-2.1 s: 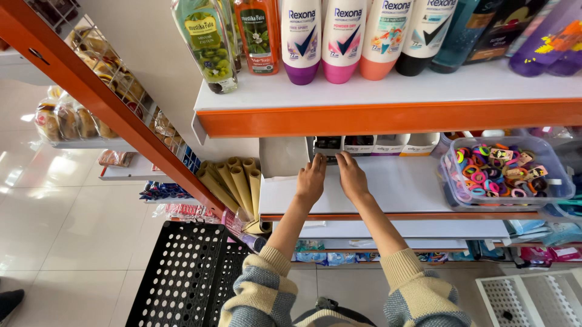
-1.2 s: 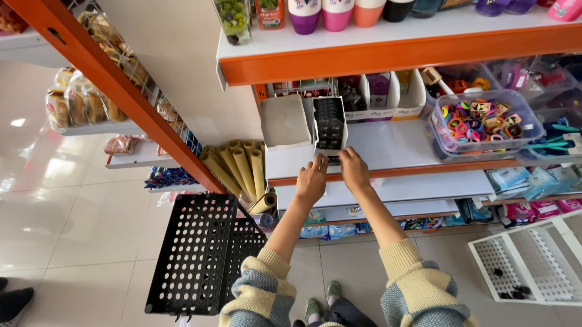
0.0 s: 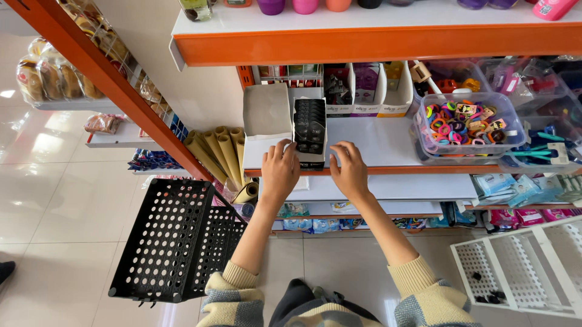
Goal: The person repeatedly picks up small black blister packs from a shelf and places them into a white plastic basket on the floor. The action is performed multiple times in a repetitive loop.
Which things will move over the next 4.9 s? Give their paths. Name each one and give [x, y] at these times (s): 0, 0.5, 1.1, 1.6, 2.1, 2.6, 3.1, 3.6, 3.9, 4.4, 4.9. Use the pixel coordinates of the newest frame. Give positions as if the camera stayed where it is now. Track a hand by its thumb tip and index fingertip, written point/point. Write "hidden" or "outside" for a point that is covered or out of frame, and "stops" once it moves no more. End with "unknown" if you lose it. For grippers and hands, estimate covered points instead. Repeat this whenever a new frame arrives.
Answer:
black blister pack: hidden [314, 140] [312, 140] [313, 142] [316, 139] [346, 165] [396, 215] [489, 272] [564, 318] outside outside
left hand: [295, 157]/[295, 144] [303, 132]/[304, 126] [299, 130]/[300, 122] [297, 131]/[300, 129] [303, 129]/[305, 128] [329, 148]/[332, 141] [382, 199]/[387, 196] [479, 249]/[483, 245] [543, 293]/[550, 286] outside outside
right hand: [331, 156]/[329, 151] [318, 135]/[321, 124] [323, 140]/[324, 125] [326, 134]/[325, 129] [330, 131]/[331, 130] [365, 171]/[364, 166] [414, 225]/[417, 220] [505, 292]/[512, 285] outside outside outside

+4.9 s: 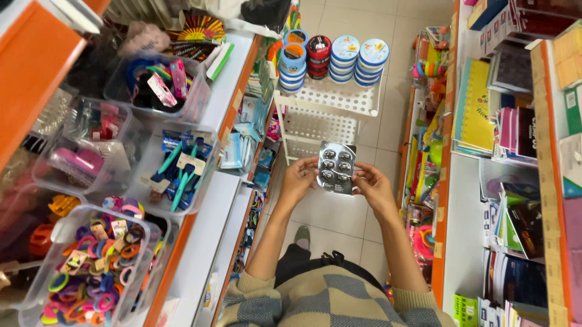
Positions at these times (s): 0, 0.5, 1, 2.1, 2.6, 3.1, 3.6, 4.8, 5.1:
black blister pack: [336, 168] [321, 128] [323, 96] [323, 88] [326, 94] [325, 94] [321, 90] [313, 93] [313, 93]
left hand: [318, 171]/[317, 157] [306, 136]/[304, 123] [310, 104]/[309, 93] [314, 92]/[314, 87] [317, 98]/[318, 91] [323, 101]/[318, 97] [323, 99]/[313, 94] [295, 147]/[283, 139] [275, 191]/[271, 198]
right hand: [354, 177]/[356, 162] [335, 136]/[337, 130] [336, 108]/[338, 99] [335, 99]/[334, 91] [340, 102]/[337, 93] [342, 98]/[338, 87] [338, 102]/[337, 95] [306, 128]/[301, 121] [295, 165]/[291, 160]

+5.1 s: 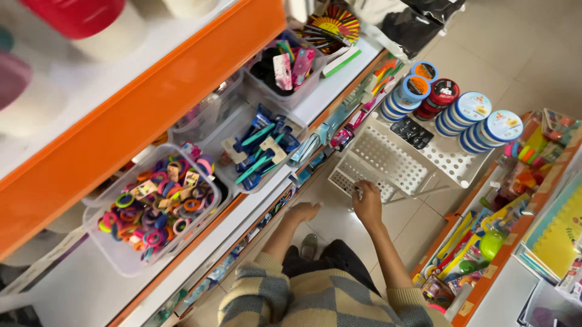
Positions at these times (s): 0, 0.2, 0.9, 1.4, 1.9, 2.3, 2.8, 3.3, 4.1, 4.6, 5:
left hand: [321, 203]/[311, 205] [291, 221]/[283, 224] [177, 316]/[180, 305] outside outside outside outside outside outside outside outside
right hand: [356, 191]/[354, 184] [330, 219]/[328, 213] outside outside outside outside outside outside outside outside outside

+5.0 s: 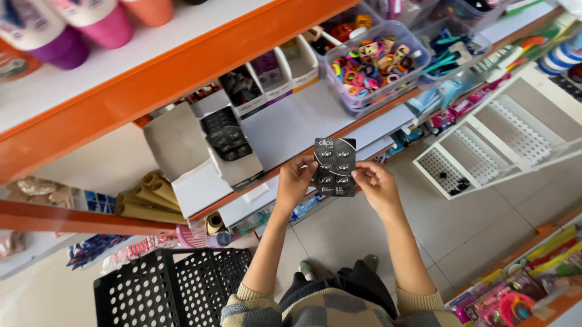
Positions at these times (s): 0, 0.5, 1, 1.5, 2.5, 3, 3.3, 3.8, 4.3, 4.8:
black blister pack: [335, 167] [444, 156] [522, 158] [559, 132] outside outside outside [571, 85] [570, 88] [574, 84]
left hand: [316, 163]/[318, 158] [427, 151]/[426, 142] [503, 151]/[503, 141] [539, 126]/[540, 119] [567, 76]/[564, 80] [571, 78]/[569, 77] [565, 78]/[563, 78] [560, 78]/[548, 83] [546, 84]/[537, 90] [551, 82]/[545, 87]
right hand: [354, 173]/[354, 164] [461, 167]/[462, 160] [540, 172]/[540, 164] [572, 155]/[573, 148] outside outside outside outside outside outside

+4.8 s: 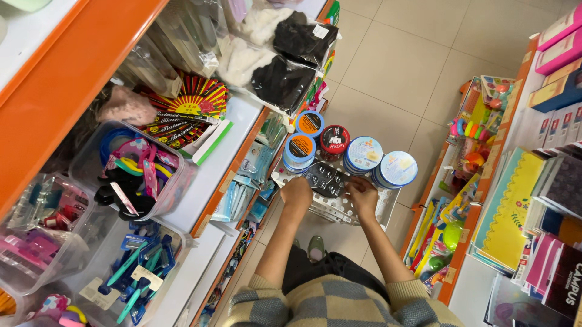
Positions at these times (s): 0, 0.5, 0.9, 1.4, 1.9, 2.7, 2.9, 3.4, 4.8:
black blister pack: [326, 180] [330, 181] [333, 183] [355, 193] [350, 191] [370, 201] [373, 202] [368, 200] [367, 201]
left hand: [303, 189]/[303, 192] [307, 187]/[306, 189] [312, 187]/[312, 187] [333, 189]/[331, 191] [332, 187]/[326, 184] [353, 195]/[347, 187] [356, 195]/[351, 187] [358, 196]/[350, 187] [360, 190]/[363, 186]
right hand: [346, 184]/[352, 177] [345, 185]/[353, 179] [353, 186]/[359, 180] [378, 200]/[380, 192] [366, 198]/[372, 184] [396, 210]/[398, 195] [408, 212]/[404, 197] [380, 211]/[386, 192] [374, 209]/[384, 202]

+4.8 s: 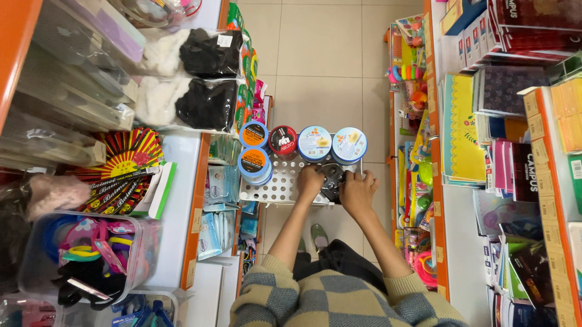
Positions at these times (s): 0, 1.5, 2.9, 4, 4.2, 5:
black blister pack: [331, 182] [328, 182] [330, 195] hidden hidden hidden
left hand: [322, 174]/[323, 169] [309, 184]/[312, 185] [277, 297]/[272, 288] outside outside outside
right hand: [341, 186]/[347, 176] [346, 197]/[344, 170] [281, 291]/[278, 280] outside outside outside

